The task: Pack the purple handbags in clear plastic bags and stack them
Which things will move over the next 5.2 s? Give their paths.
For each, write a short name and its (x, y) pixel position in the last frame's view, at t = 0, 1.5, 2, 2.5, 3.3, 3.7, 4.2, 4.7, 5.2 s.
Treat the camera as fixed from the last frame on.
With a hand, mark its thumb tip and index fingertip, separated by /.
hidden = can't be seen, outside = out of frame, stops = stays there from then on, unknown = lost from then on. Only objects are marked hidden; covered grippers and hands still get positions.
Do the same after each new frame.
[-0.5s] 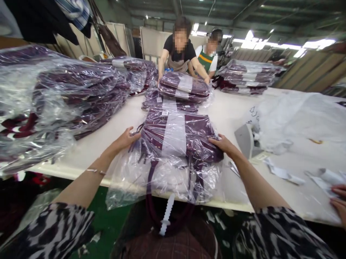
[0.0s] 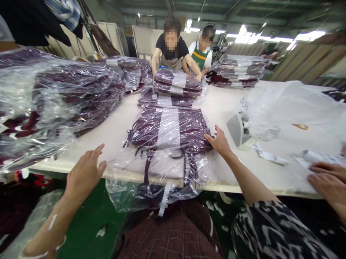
purple handbag: (170, 132) (169, 130) (163, 121) (162, 122) stops
clear plastic bag: (165, 156) (164, 143) (152, 136) stops
white hang tag with string: hidden (236, 158) (236, 158) (235, 153) (232, 146) (225, 145) (209, 155) (205, 174) (194, 182)
white hang tag with string: hidden (231, 158) (231, 158) (233, 153) (235, 144) (236, 149) (254, 152) (250, 167) (250, 167)
right hand: (205, 135)/(215, 126) (192, 150)/(187, 144) (173, 153)/(170, 148) (227, 151)/(225, 143) (230, 141)/(228, 135) (234, 141)/(231, 137) (247, 144)/(244, 137) (215, 157)/(208, 165) (211, 158)/(211, 161)

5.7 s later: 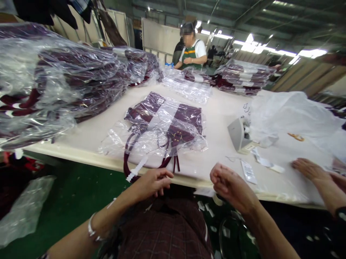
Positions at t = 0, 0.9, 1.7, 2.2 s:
clear plastic bag: (157, 131) (163, 121) (167, 118) (167, 117)
white hang tag with string: (204, 191) hidden (176, 160) (176, 159)
left hand: (172, 182)/(175, 180) (181, 142)/(181, 136) (178, 129)/(178, 133) (178, 131)/(179, 134)

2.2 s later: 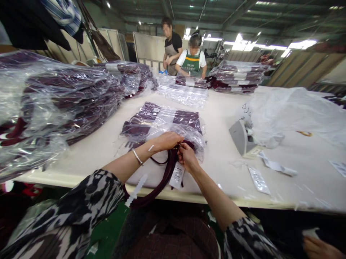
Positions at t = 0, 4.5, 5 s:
left hand: (176, 142)/(178, 145) (106, 185)/(114, 183) (106, 197)/(113, 197)

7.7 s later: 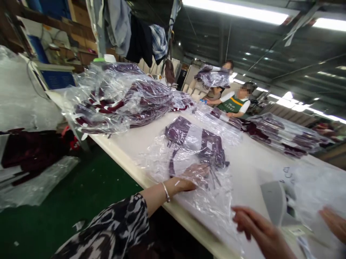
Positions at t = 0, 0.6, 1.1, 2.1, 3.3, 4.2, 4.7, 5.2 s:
clear plastic bag: (189, 163) (187, 162) (187, 162) (192, 157) hidden (194, 157) (194, 161) hidden
left hand: (202, 179)/(206, 171) (121, 169)/(121, 165) (141, 152)/(137, 150) (181, 141)/(182, 139) unknown
right hand: (237, 198)/(230, 193) (221, 201)/(220, 184) (209, 180)/(212, 166) (192, 146)/(192, 146) unknown

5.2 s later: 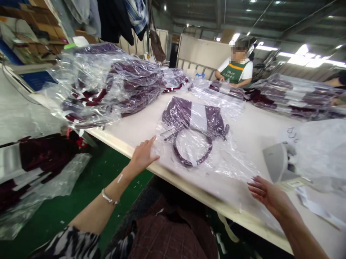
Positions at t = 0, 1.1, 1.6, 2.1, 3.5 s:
left hand: (157, 155)/(155, 136) (165, 151)/(159, 133) (143, 133)/(144, 131) (135, 161)/(135, 147) (175, 124)/(175, 125)

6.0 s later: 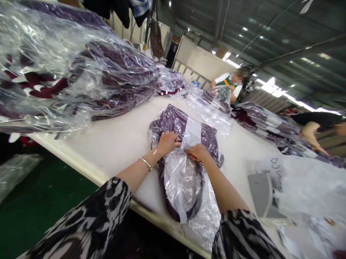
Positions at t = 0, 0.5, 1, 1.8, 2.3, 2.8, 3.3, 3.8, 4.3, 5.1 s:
clear plastic bag: (185, 157) (187, 160) (182, 158) (185, 153) (182, 154) (180, 154) (178, 150) (177, 148) (176, 148) (182, 152)
left hand: (179, 144)/(175, 143) (156, 131)/(150, 118) (163, 118)/(160, 110) (186, 151)/(184, 156) (192, 152)/(189, 150) (183, 147)/(184, 148) (184, 145)/(182, 146) (184, 144)/(181, 145) (184, 145)/(180, 144) (181, 146)/(181, 146)
right hand: (183, 150)/(189, 153) (220, 160)/(228, 160) (211, 169)/(212, 172) (197, 157)/(198, 150) (198, 158)/(202, 158) (201, 163)/(202, 163) (225, 183)/(221, 173) (289, 206)/(288, 214) (296, 207)/(299, 213) (225, 180)/(225, 183)

